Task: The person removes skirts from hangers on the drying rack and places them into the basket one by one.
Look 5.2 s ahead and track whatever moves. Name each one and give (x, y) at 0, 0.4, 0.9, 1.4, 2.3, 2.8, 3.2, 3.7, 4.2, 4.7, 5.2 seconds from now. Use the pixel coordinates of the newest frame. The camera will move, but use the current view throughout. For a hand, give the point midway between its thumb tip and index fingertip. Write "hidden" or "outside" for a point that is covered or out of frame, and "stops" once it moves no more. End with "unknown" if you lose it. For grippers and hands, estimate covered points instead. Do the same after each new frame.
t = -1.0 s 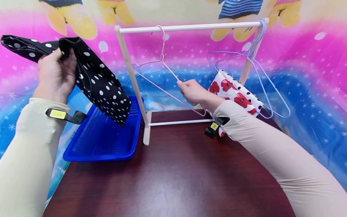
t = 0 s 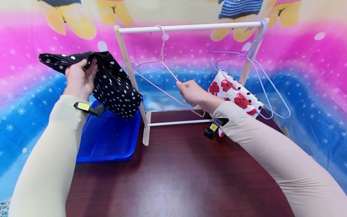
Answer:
black polka-dot skirt: (107, 81) (106, 90) (97, 102) (101, 109) (106, 120) (110, 119) (112, 119) (113, 118) (113, 118) (114, 118) (115, 124)
pink wire hanger: (165, 80) (166, 80) (165, 80) (165, 80) (165, 80) (164, 79) (161, 79) stops
left hand: (84, 58) (81, 70) (76, 84) unknown

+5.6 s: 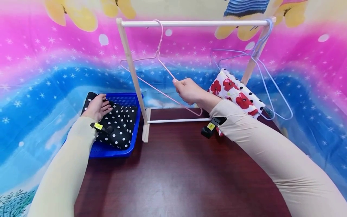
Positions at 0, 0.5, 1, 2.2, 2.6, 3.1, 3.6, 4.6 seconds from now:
pink wire hanger: (161, 75) (160, 75) (161, 75) (157, 75) (154, 75) (153, 74) (149, 75) (147, 76)
left hand: (105, 95) (117, 103) (118, 116) (121, 129) stops
right hand: (178, 87) (179, 87) (179, 87) (174, 87) (170, 87) (168, 86) (164, 86) (162, 88)

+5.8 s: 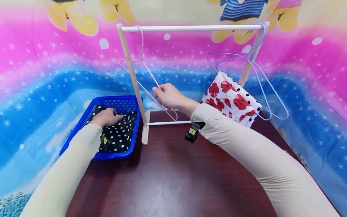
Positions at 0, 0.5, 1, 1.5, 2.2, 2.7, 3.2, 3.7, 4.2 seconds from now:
left hand: (120, 115) (126, 111) (134, 111) (141, 114) (147, 115) (151, 116) (154, 120) (160, 124) (168, 128)
right hand: (155, 93) (159, 93) (163, 94) (169, 93) (178, 93) (185, 96) (190, 102) (197, 110) (202, 116)

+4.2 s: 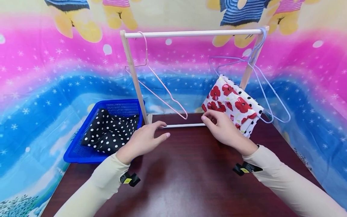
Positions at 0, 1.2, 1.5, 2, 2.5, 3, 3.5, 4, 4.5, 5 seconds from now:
white skirt with red flowers: (230, 104) (230, 104) (230, 104) (230, 104) (230, 104) (230, 104) (230, 104) (230, 104) (225, 107) (222, 107)
left hand: (170, 130) (183, 138) (188, 138) (192, 138) (195, 138) (196, 139) (199, 139) (199, 136) stops
right hand: (203, 119) (212, 126) (217, 126) (225, 121) (237, 110) (249, 98) (254, 94) (261, 86) (264, 87) (259, 92)

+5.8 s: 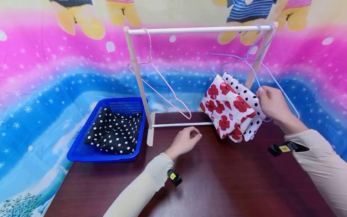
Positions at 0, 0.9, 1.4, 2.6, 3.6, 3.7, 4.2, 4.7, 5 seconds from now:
light blue wire hanger: (242, 75) (235, 77) (232, 77) (218, 76) (208, 76) (207, 76) (203, 77) stops
white skirt with red flowers: (226, 108) (222, 109) (218, 109) (207, 109) (199, 110) (199, 110) (195, 110) stops
left hand: (203, 135) (204, 133) (203, 133) (198, 129) (194, 124) (194, 124) (193, 121) (191, 122) (190, 122)
right hand: (262, 93) (255, 94) (252, 94) (240, 95) (227, 95) (226, 95) (222, 96) stops

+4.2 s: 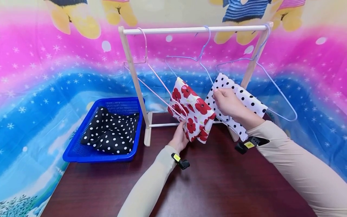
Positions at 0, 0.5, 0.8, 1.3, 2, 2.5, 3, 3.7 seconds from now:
white skirt with red flowers: (191, 110) (191, 110) (190, 111) (188, 111) (186, 111) (184, 113) (182, 113) (178, 114)
left hand: (190, 120) (188, 122) (187, 122) (182, 121) (179, 120) (177, 121) (174, 121) (168, 120)

